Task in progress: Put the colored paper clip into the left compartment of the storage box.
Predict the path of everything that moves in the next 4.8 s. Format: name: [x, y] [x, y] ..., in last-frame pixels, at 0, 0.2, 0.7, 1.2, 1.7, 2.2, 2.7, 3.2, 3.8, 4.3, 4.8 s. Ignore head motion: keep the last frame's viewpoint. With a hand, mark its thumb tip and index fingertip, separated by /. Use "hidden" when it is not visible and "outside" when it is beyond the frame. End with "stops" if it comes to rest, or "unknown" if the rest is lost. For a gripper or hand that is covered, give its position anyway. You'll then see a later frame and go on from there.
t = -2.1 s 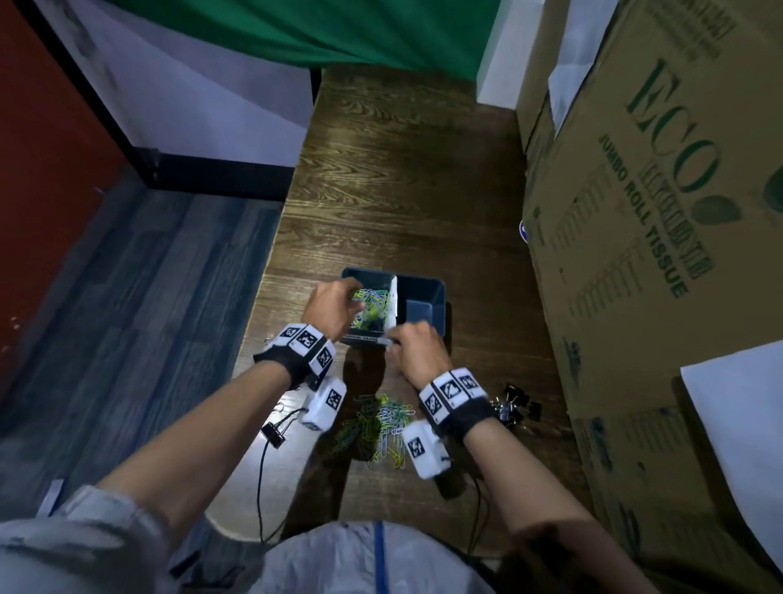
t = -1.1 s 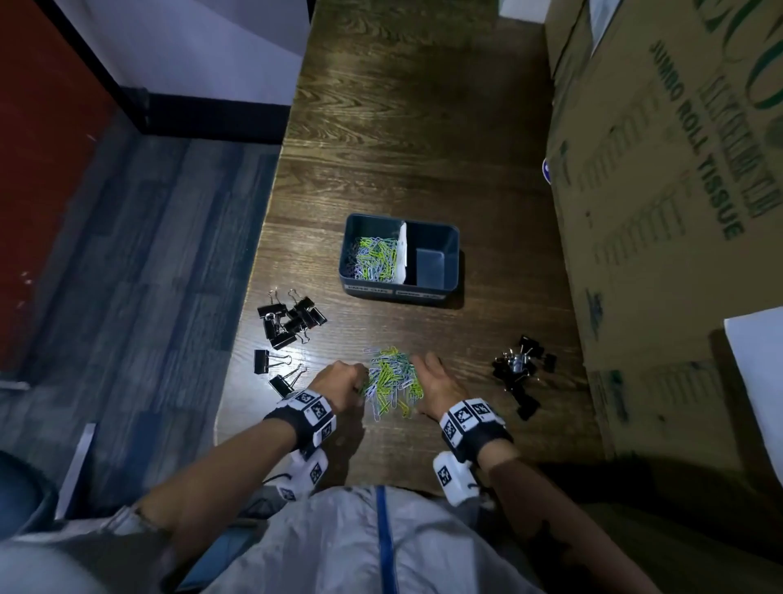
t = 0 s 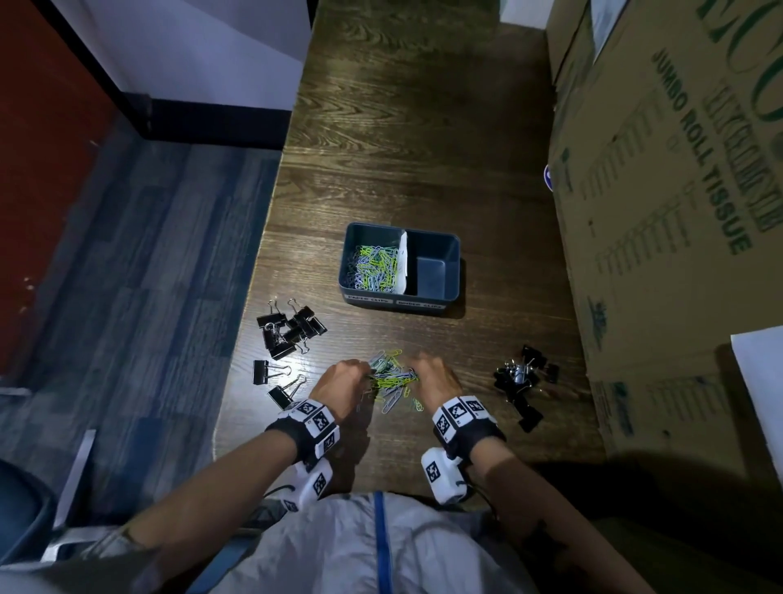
left hand: [363, 383]/[370, 376] [355, 382]/[370, 374] [376, 251]/[381, 247] [356, 330]/[359, 295] [350, 405]/[353, 361] [385, 407]/[376, 346] [369, 387]/[376, 375] [374, 341]/[376, 346] [360, 295]/[362, 293] [364, 418]/[357, 356] [378, 401]/[377, 363]
right hand: [419, 385]/[398, 365] [420, 378]/[405, 368] [412, 351]/[406, 344] [386, 262]/[386, 245] [409, 385]/[400, 347] [408, 418]/[420, 363] [410, 392]/[399, 375] [428, 373]/[420, 384] [389, 256]/[386, 256] [422, 397]/[421, 370] [409, 394]/[409, 363]

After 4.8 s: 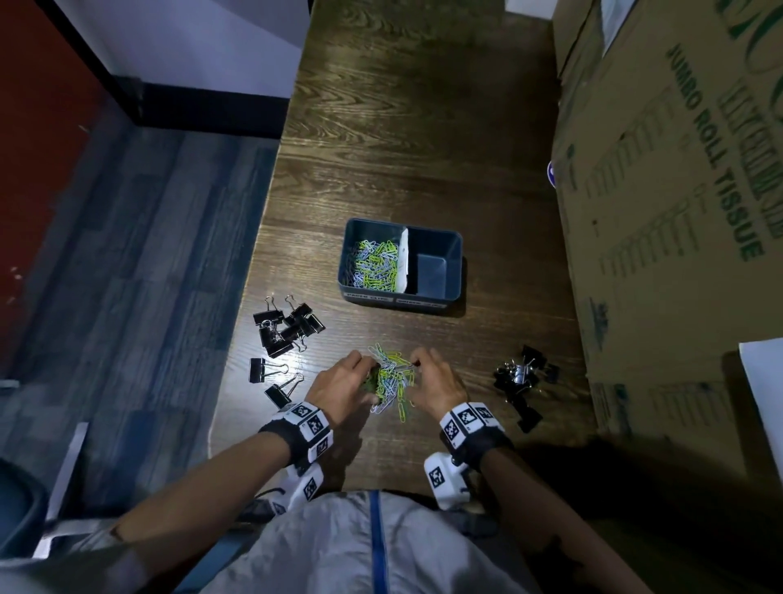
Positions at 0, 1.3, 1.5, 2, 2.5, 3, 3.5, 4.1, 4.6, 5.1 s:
bunch of colored paper clips: [390, 378] [390, 388] [390, 388] [390, 388] [392, 385] [397, 396] [384, 394] stops
left hand: [377, 401]/[376, 362] [385, 260]/[386, 255] [385, 252]/[383, 231] [357, 349]/[356, 339] [369, 395]/[382, 371] [383, 387]/[379, 341] [364, 403]/[367, 370] [386, 416]/[384, 368] [359, 394]/[374, 383] [371, 280]/[377, 277]
right hand: [408, 394]/[408, 363] [414, 376]/[412, 378] [409, 328]/[409, 329] [402, 276]/[401, 271] [401, 393]/[397, 359] [416, 414]/[424, 379] [400, 419]/[405, 373] [389, 418]/[390, 368] [405, 395]/[391, 384] [412, 374]/[405, 368]

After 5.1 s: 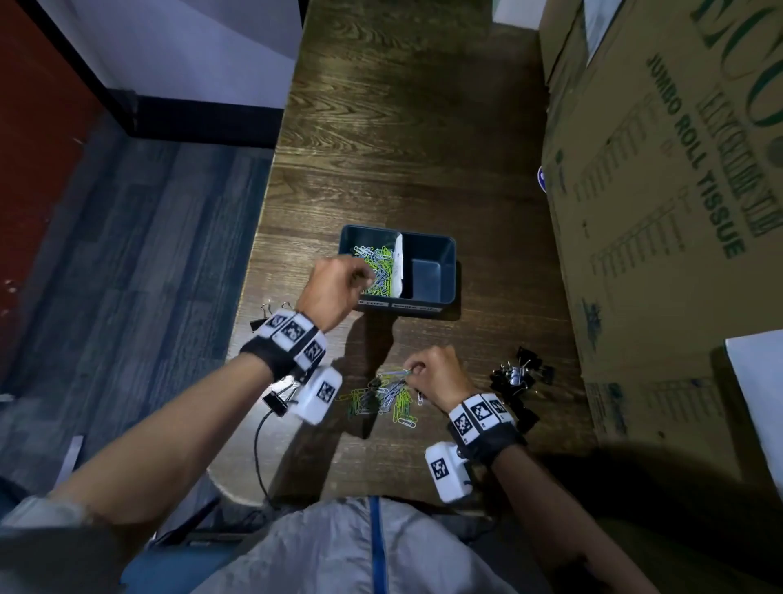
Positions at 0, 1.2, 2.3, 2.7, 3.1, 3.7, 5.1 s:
left hand: [366, 285]/[373, 282] [359, 415]/[364, 387] [358, 390]/[368, 383] [373, 268]/[372, 262] [348, 302]/[350, 296] [373, 413]/[372, 371] [353, 405]/[370, 397]
right hand: [409, 378]/[402, 372] [408, 413]/[394, 380] [409, 397]/[399, 397] [407, 373]/[403, 376] [391, 264]/[387, 268] [412, 404]/[407, 378] [396, 403]/[392, 407]

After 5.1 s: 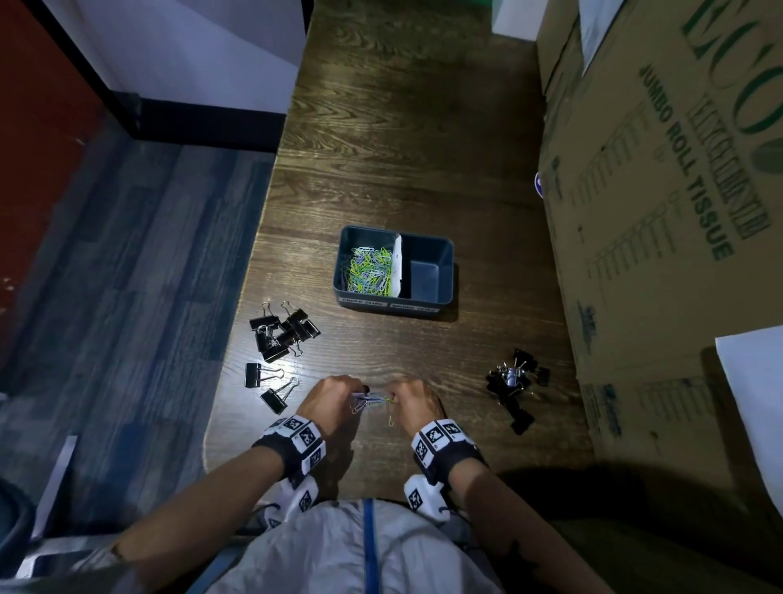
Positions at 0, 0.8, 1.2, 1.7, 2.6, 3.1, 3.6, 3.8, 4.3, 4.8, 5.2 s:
bunch of colored paper clips: [371, 400] [369, 402] [369, 402] [369, 399] [379, 401] [379, 393] [367, 389] [357, 393] stops
left hand: [350, 404]/[367, 395] [375, 272]/[374, 251] [341, 350]/[347, 345] [349, 411]/[351, 403] [368, 404]/[372, 385] [364, 417]/[371, 398] [352, 393]/[361, 388] [367, 350]/[367, 343] [357, 324]/[357, 321] [350, 402]/[355, 379] [340, 394]/[349, 395]
right hand: [393, 402]/[389, 406] [400, 338]/[395, 345] [388, 278]/[391, 262] [396, 413]/[388, 406] [384, 410]/[388, 376] [389, 400]/[380, 392] [391, 397]/[386, 393] [393, 403]/[395, 406] [386, 290]/[391, 286] [370, 404]/[357, 387] [365, 392]/[362, 390]

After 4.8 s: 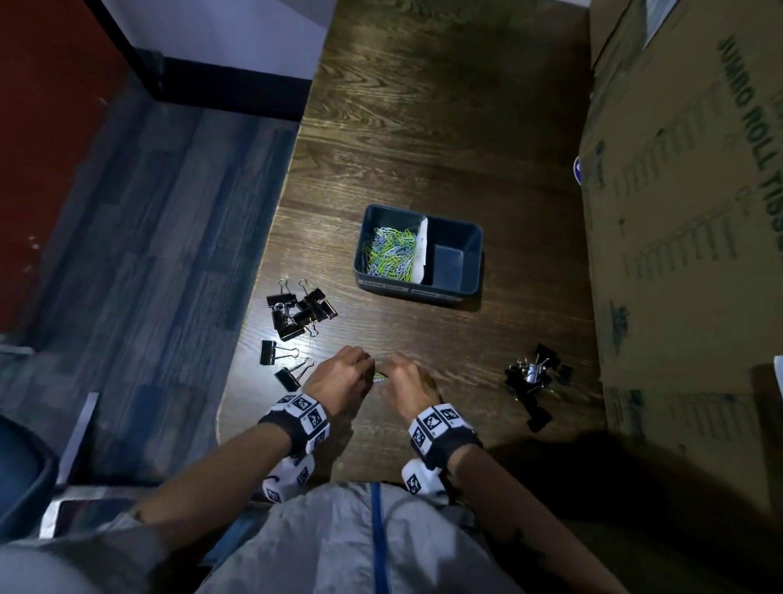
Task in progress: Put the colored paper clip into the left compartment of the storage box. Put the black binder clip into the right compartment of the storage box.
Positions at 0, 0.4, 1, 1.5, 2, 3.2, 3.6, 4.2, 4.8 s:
bunch of colored paper clips: [378, 376] [375, 375] [361, 360] hidden hidden hidden hidden hidden hidden
bunch of black binder clips: [300, 311] [300, 311] [300, 311] [300, 311] [317, 305] [365, 345] [357, 350] [385, 361] [388, 360]
bunch of black binder clips: [536, 376] [536, 376] [536, 376] [536, 376] [536, 376] [476, 353] [442, 370] [422, 360] [416, 360]
black binder clip: [269, 353] [269, 353] [269, 353] [269, 353] [269, 353] [269, 353] [290, 353] hidden hidden
left hand: [364, 387]/[370, 364] [355, 378]/[364, 381] [342, 363]/[350, 366] [387, 244]/[386, 242] [319, 282]/[319, 268] [370, 361]/[367, 314] [311, 381]/[289, 326] [364, 390]/[372, 338] [388, 391]/[379, 335]
right hand: [384, 390]/[372, 372] [380, 378]/[377, 376] [385, 381]/[383, 381] [379, 389]/[377, 385] [402, 322]/[400, 323] [452, 358]/[473, 342] [477, 358]/[522, 345] [409, 379]/[436, 344] [408, 361]/[422, 324]

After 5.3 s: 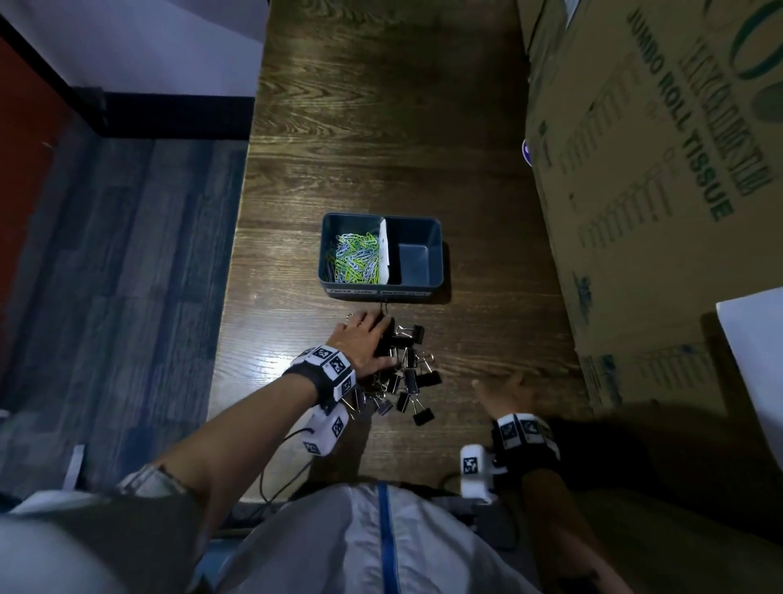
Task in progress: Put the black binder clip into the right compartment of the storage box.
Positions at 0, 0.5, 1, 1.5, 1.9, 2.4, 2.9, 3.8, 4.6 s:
bunch of black binder clips: [379, 374] [372, 369] [371, 369] [381, 371] [379, 374] [378, 370] [380, 371] [385, 377] [365, 385]
bunch of black binder clips: [414, 371] [406, 369] [393, 368] [409, 374] [401, 371] [405, 364] [412, 364] stops
left hand: [395, 361]/[389, 313] [362, 407]/[358, 330] [350, 393]/[375, 333] [371, 397]/[381, 323] [380, 382]/[382, 321] [367, 368]/[376, 335] [372, 347]/[391, 336] [392, 270]/[408, 261] [355, 395]/[343, 342]
right hand: [471, 380]/[521, 376] [407, 382]/[438, 327] [392, 398]/[386, 344] [427, 431]/[414, 347] [407, 405]/[402, 329] [404, 382]/[401, 339] [414, 368]/[411, 336] [424, 246]/[434, 240] [396, 344]/[396, 322]

